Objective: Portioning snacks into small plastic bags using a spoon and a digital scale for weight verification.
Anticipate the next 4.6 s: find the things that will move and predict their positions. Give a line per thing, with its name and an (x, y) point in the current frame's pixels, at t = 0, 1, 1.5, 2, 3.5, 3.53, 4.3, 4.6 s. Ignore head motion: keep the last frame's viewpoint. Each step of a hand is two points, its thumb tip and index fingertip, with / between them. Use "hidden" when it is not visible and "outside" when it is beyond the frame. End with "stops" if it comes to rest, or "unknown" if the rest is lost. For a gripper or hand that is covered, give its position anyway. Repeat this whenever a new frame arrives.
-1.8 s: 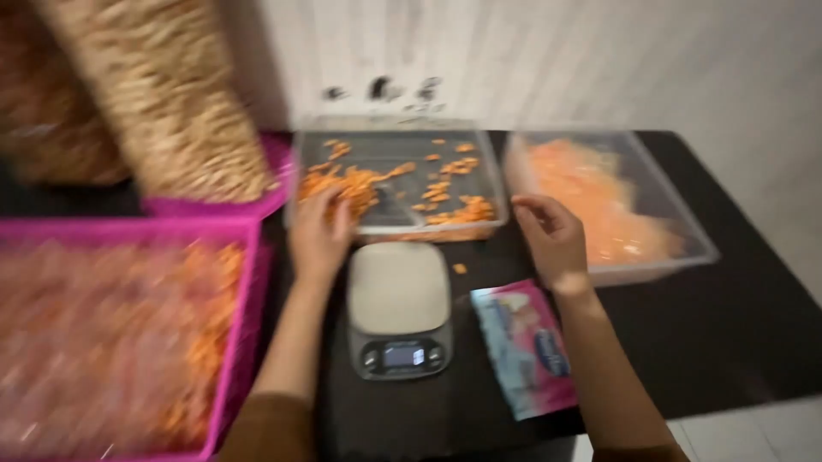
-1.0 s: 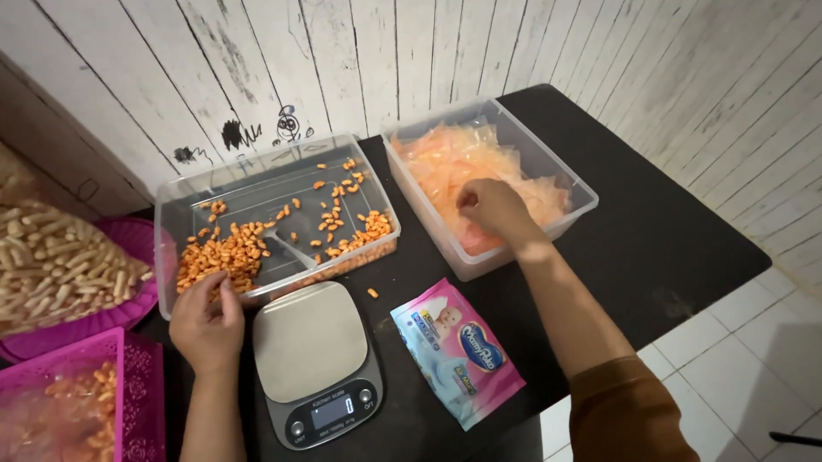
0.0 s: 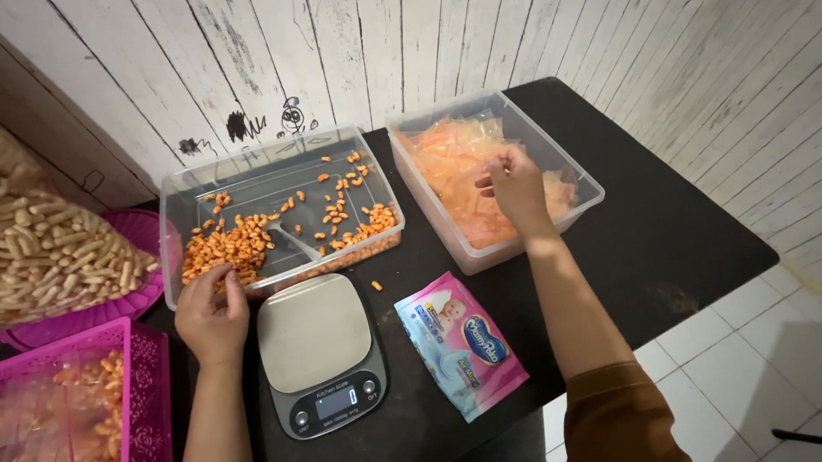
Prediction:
small clear zip bag: hidden hidden hidden hidden (482, 156) (478, 155) (249, 224) (241, 231)
left hand: (230, 272)/(232, 268) (227, 277)/(228, 273) (228, 276)/(230, 273) (225, 279)/(227, 270) (232, 275)/(232, 270) (232, 274)/(231, 270) (241, 232)/(234, 230) (248, 233)/(237, 224)
right hand: (492, 160)/(490, 166) (452, 157)/(455, 161) (479, 155)/(484, 148) (474, 179)/(464, 187) (498, 154)/(494, 148) (494, 153)/(489, 145) (252, 223)/(247, 189) (241, 222)/(235, 200)

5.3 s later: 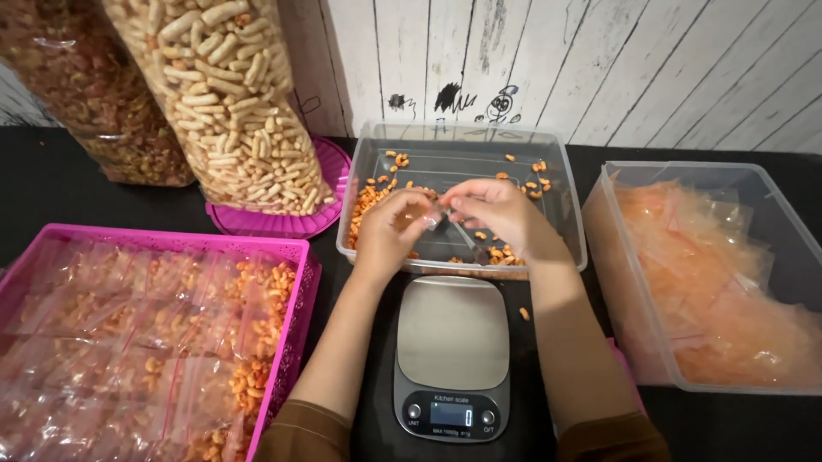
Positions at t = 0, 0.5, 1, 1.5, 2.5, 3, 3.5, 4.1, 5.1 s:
metal spoon: (467, 240) (467, 240) (467, 240) (465, 229) (461, 208) (494, 176) (464, 187) (506, 209) (462, 186)
small clear zip bag: (434, 216) (438, 212) (427, 213) (432, 228) (397, 208) (413, 211) stops
left hand: (436, 220)/(434, 209) (432, 210)/(436, 199) (431, 215)/(425, 211) (453, 253)/(445, 191) (424, 205)/(407, 182) (436, 217)/(417, 185) (445, 225)/(422, 191) stops
right hand: (454, 202)/(443, 198) (447, 205)/(442, 187) (445, 212)/(435, 200) (455, 221)/(432, 221) (464, 203)/(455, 203) (525, 160)/(508, 167) (463, 187)/(456, 188) (510, 195)/(504, 210) (462, 178)/(456, 179)

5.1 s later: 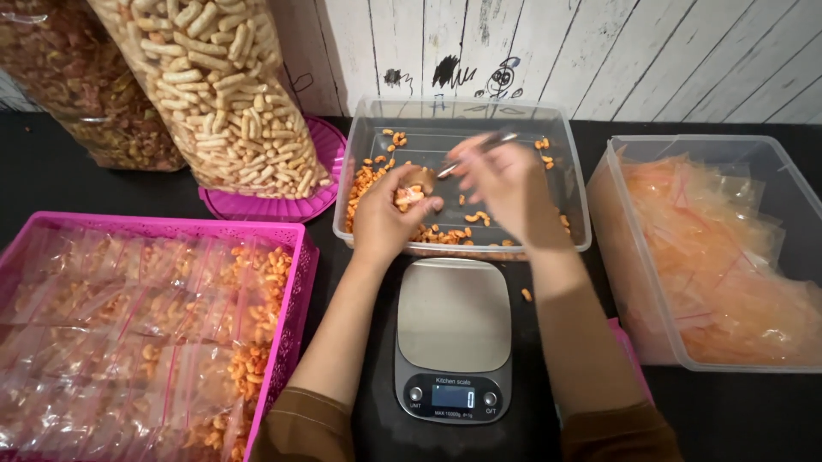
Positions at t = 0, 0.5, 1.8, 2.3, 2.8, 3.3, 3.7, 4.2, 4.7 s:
metal spoon: (460, 163) (476, 194) (490, 143) (479, 229) (482, 218) stops
small clear zip bag: (410, 195) (406, 191) (404, 185) (431, 218) (455, 309) (451, 324) stops
left hand: (443, 204)/(417, 168) (440, 200)/(414, 170) (428, 189)/(408, 151) (423, 187)/(442, 175) (441, 274)/(439, 263) (403, 264)/(398, 257) (405, 265)/(398, 256) (422, 273)/(415, 280) (430, 283)/(420, 289)
right hand: (460, 154)/(453, 156) (485, 174)/(481, 184) (509, 140)/(499, 139) (458, 268)/(473, 224) (477, 276)/(476, 266) (535, 280)/(521, 268) (551, 276)/(544, 265) (535, 280)/(524, 271) (533, 280)/(522, 272)

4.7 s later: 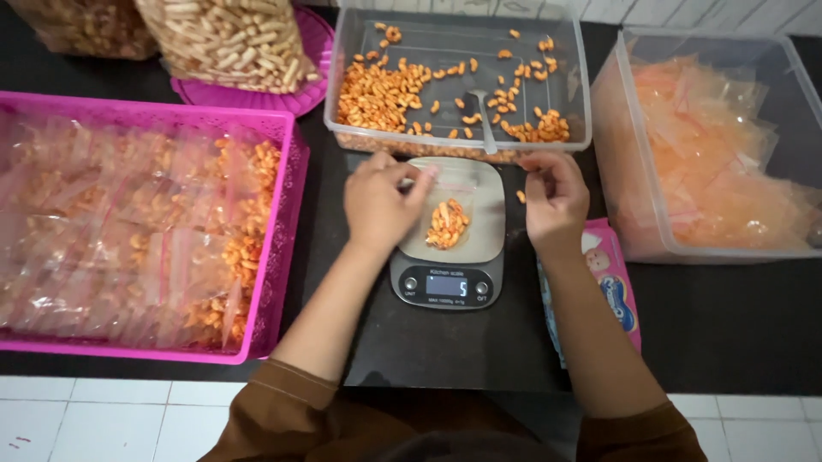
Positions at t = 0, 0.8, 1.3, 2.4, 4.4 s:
small clear zip bag: (447, 216) (291, 230) outside outside hidden
left hand: (429, 175)/(418, 183) (309, 208)/(317, 207) outside outside unknown
right hand: (532, 173)/(523, 163) (447, 189)/(437, 173) (534, 150)/(526, 137) (546, 141)/(542, 133) (665, 140)/(664, 117)

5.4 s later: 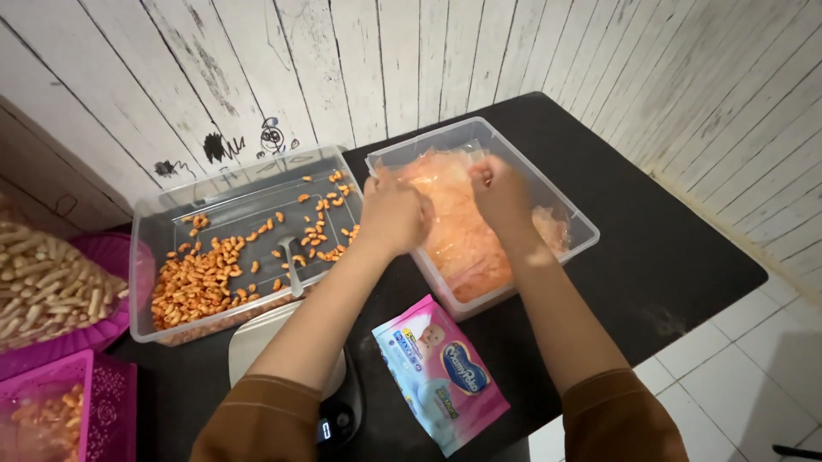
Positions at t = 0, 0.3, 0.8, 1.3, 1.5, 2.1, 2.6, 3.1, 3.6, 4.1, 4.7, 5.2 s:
metal spoon: (290, 264) (290, 264) (290, 264) (290, 264) (290, 264) (290, 264) (293, 213) (284, 252) (298, 191) (285, 186) (277, 250) (290, 188)
small clear zip bag: (452, 177) (444, 175) (287, 227) (229, 229) (213, 231) (229, 249) (203, 245) (204, 250) (217, 251) (215, 250) (207, 250) (217, 251)
left hand: (427, 223)/(427, 222) (436, 199)/(424, 179) (279, 230)/(267, 232) (229, 237)/(222, 234) (226, 240)/(210, 251) (255, 255)/(222, 226) (226, 244)/(189, 220) (232, 246)/(193, 223) (250, 251)/(207, 226) (251, 251)/(208, 226) (242, 245)/(201, 224) (252, 250)/(208, 226)
right hand: (475, 176)/(473, 175) (464, 163)/(456, 160) (313, 222)/(308, 198) (243, 223)/(239, 193) (244, 224)/(232, 217) (261, 242)/(246, 240) (276, 214)/(289, 223) (273, 242)/(284, 247) (299, 174)/(301, 183) (289, 173)/(289, 182) (276, 225)/(276, 244) (301, 165)/(291, 182)

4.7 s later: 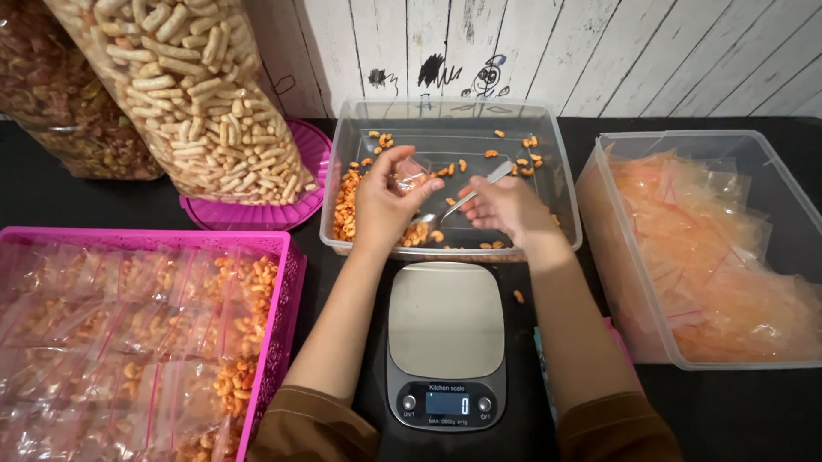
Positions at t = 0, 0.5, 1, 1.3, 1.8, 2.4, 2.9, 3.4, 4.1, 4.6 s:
metal spoon: (460, 201) (522, 145) (522, 143) (512, 203) (497, 184) (471, 161) (505, 145) (476, 237) stops
small clear zip bag: (410, 178) (418, 183) (412, 181) (413, 179) (412, 182) (423, 187) (409, 180) (440, 216) (456, 318) (456, 314)
left hand: (445, 186)/(414, 150) (450, 195)/(419, 154) (448, 189)/(415, 149) (447, 191)/(415, 152) (448, 191)/(415, 152) (455, 207)/(429, 156) (441, 183)/(418, 145) (446, 197)/(461, 180) (429, 280)/(408, 305) (368, 248)/(375, 274)
right hand: (475, 177)/(462, 195) (557, 124)/(530, 139) (545, 127)/(527, 149) (520, 173)/(517, 196) (519, 157)/(505, 174) (483, 143)/(470, 162) (517, 149)/(510, 150) (457, 266)/(468, 225) (474, 295)/(477, 289) (522, 271)/(517, 262)

